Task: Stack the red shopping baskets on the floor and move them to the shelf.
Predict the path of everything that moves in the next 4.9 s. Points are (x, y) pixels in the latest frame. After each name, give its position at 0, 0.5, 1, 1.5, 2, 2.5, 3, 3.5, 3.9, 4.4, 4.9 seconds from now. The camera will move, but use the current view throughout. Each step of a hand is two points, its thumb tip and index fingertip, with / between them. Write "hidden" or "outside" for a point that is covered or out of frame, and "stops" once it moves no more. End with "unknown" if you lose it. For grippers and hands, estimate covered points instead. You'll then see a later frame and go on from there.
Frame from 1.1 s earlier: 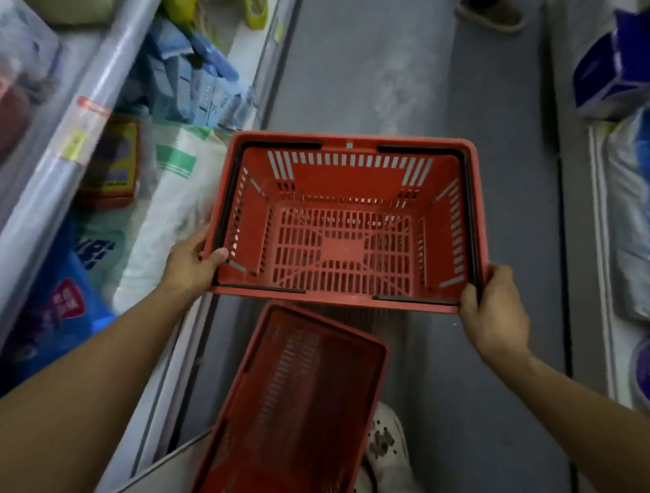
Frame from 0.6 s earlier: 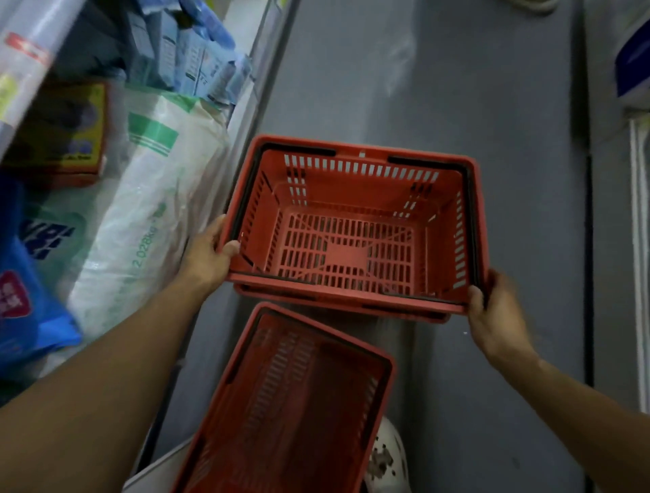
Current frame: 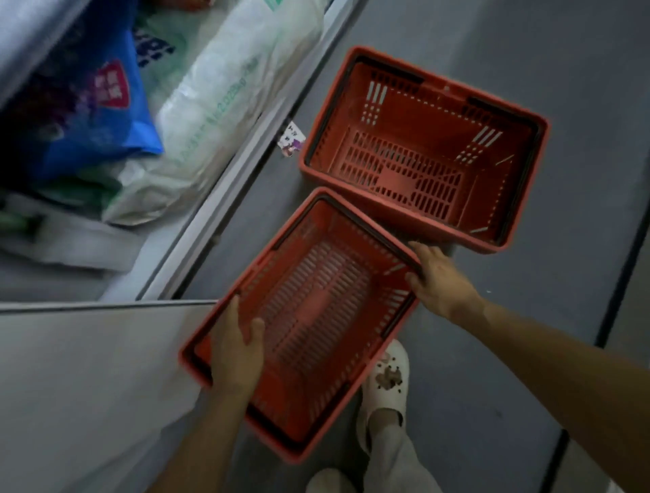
red shopping basket: (307, 317) (313, 316) (322, 361) (452, 247) (494, 92) (423, 149) (426, 159) (448, 152) (579, 87) hidden hidden
left hand: (260, 321)/(238, 301) (250, 387)/(203, 389) (199, 417)/(150, 405) (219, 189)/(172, 158) outside (345, 92)/(341, 70) (349, 94)/(342, 62) (362, 68)/(363, 22) outside unknown
right hand: (409, 274)/(410, 242) (381, 265)/(392, 228) (442, 307)/(463, 258) outside outside (535, 171)/(556, 181) (516, 175)/(533, 166) (578, 174)/(600, 147) outside unknown

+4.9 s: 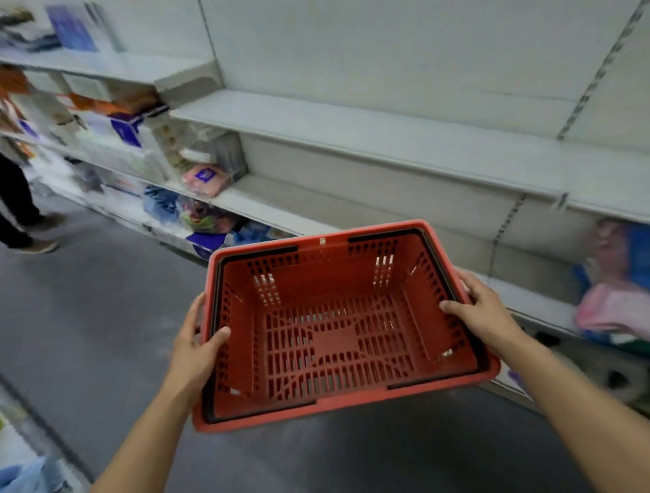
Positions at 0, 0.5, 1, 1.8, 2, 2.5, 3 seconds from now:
red shopping basket: (337, 325) outside outside outside outside outside outside
left hand: (228, 326)/(208, 289) (500, 325)/(482, 269) outside outside outside outside outside
right hand: (443, 303)/(446, 267) outside outside outside outside unknown

